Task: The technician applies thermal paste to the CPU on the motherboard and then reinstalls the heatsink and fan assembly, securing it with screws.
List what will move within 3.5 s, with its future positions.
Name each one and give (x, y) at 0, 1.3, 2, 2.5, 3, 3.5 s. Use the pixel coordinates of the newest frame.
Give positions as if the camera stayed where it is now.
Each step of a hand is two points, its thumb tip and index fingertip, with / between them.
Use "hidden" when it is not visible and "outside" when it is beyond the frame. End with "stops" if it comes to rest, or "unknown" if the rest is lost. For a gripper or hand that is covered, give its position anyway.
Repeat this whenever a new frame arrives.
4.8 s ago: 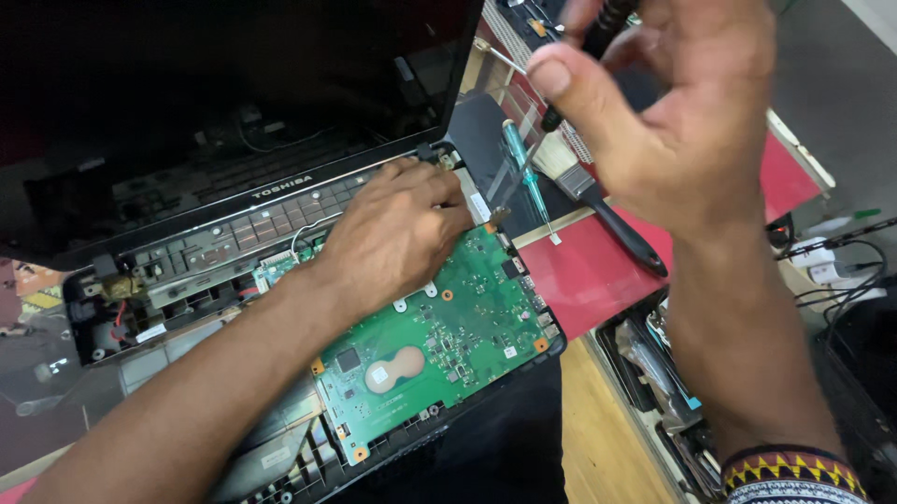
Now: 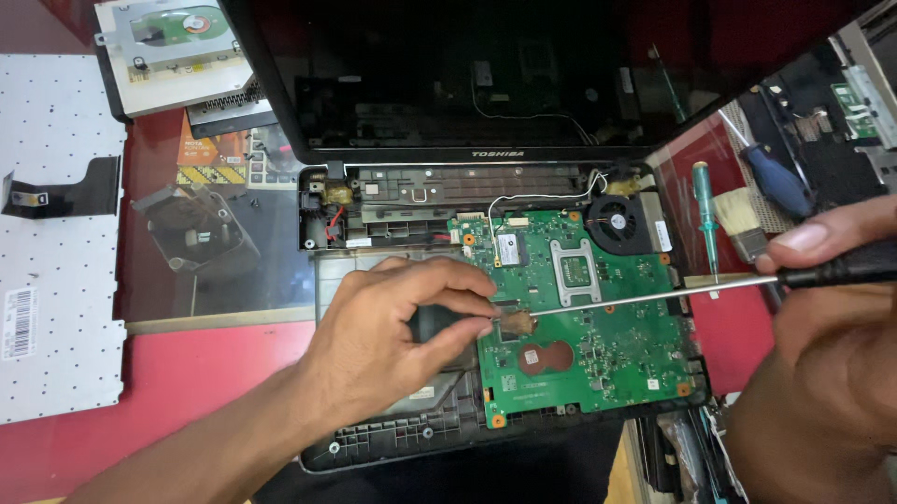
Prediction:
long black-handled screwdriver: (788, 277) (788, 276) (742, 282) (704, 260) (673, 258) (668, 258)
left hand: (492, 335)/(493, 298) (493, 336)/(488, 310) (490, 340)/(495, 310) (451, 329)/(486, 307) (435, 346)/(475, 325) (431, 342)/(478, 320)
right hand: (893, 248)/(835, 294) (875, 238)/(831, 302) (884, 270)/(858, 289) (808, 210)/(787, 216) (752, 226)/(752, 221) (746, 222)/(748, 226)

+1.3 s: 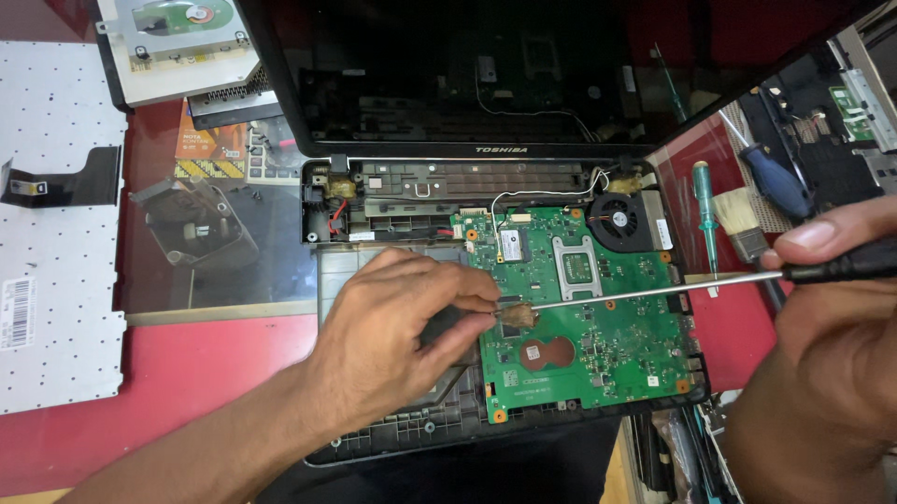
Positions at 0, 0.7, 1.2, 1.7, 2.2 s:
long black-handled screwdriver: (790, 273) (746, 277) (709, 255) (678, 253) (673, 253)
left hand: (496, 330)/(492, 303) (493, 334)/(498, 304) (453, 323)/(489, 301) (437, 340)/(478, 319) (433, 336)/(480, 314)
right hand: (878, 236)/(834, 299) (889, 266)/(862, 285) (815, 205)/(793, 212) (759, 221)/(758, 216) (753, 217)/(753, 221)

